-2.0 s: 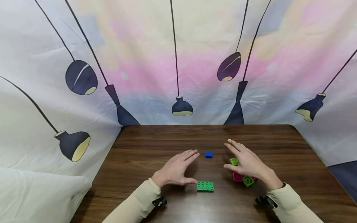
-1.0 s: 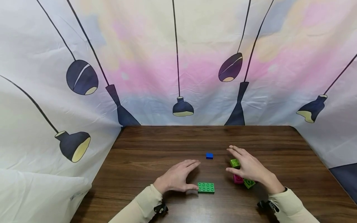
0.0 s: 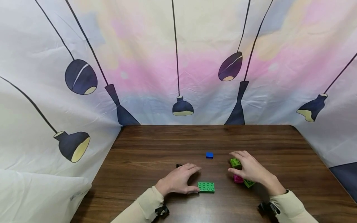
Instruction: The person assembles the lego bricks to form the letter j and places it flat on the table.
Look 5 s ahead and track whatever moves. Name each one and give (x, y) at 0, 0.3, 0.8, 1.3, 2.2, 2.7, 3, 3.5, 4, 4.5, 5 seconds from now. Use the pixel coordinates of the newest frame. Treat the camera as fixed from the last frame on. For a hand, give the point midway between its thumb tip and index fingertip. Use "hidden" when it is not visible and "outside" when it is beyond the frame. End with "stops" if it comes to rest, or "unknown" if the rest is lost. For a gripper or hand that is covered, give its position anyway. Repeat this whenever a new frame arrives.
left hand: (197, 180) (197, 181) (198, 183) (198, 184) (197, 189) stops

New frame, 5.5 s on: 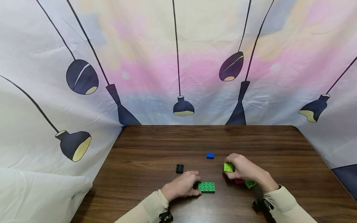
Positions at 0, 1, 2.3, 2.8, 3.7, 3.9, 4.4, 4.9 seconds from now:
lime green square brick: (228, 168) (223, 174) (216, 181) (215, 183) stops
right hand: (221, 169) (215, 176) (209, 183) (207, 186) (208, 188) stops

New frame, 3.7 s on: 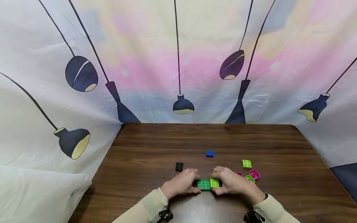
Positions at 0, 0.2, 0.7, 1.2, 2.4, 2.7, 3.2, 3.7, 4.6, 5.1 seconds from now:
left hand: (196, 189) (196, 189) (196, 190) (196, 190) (197, 190) (196, 191) (193, 181) (186, 172) (181, 168) (180, 167)

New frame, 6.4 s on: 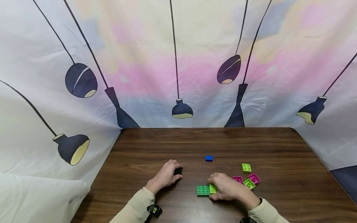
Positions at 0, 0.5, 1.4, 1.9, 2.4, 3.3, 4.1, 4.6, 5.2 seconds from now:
black square brick: (178, 171) (179, 172) (186, 177) (189, 180) (193, 184) (193, 186) (195, 185) stops
left hand: (178, 172) (179, 174) (187, 179) (191, 181) (194, 185) (195, 188) (197, 189) stops

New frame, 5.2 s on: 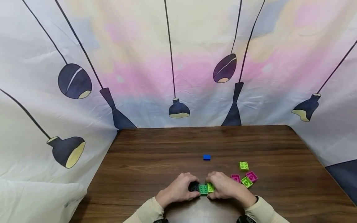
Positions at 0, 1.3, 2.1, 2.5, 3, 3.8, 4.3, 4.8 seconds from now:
right hand: (204, 193) (204, 193) (203, 193) (204, 193) (204, 193) (212, 191) (218, 184) (222, 177)

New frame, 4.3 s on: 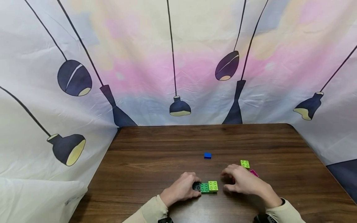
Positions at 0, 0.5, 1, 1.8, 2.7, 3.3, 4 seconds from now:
right hand: (219, 182) (223, 176) (228, 170) (235, 165) (237, 165) stops

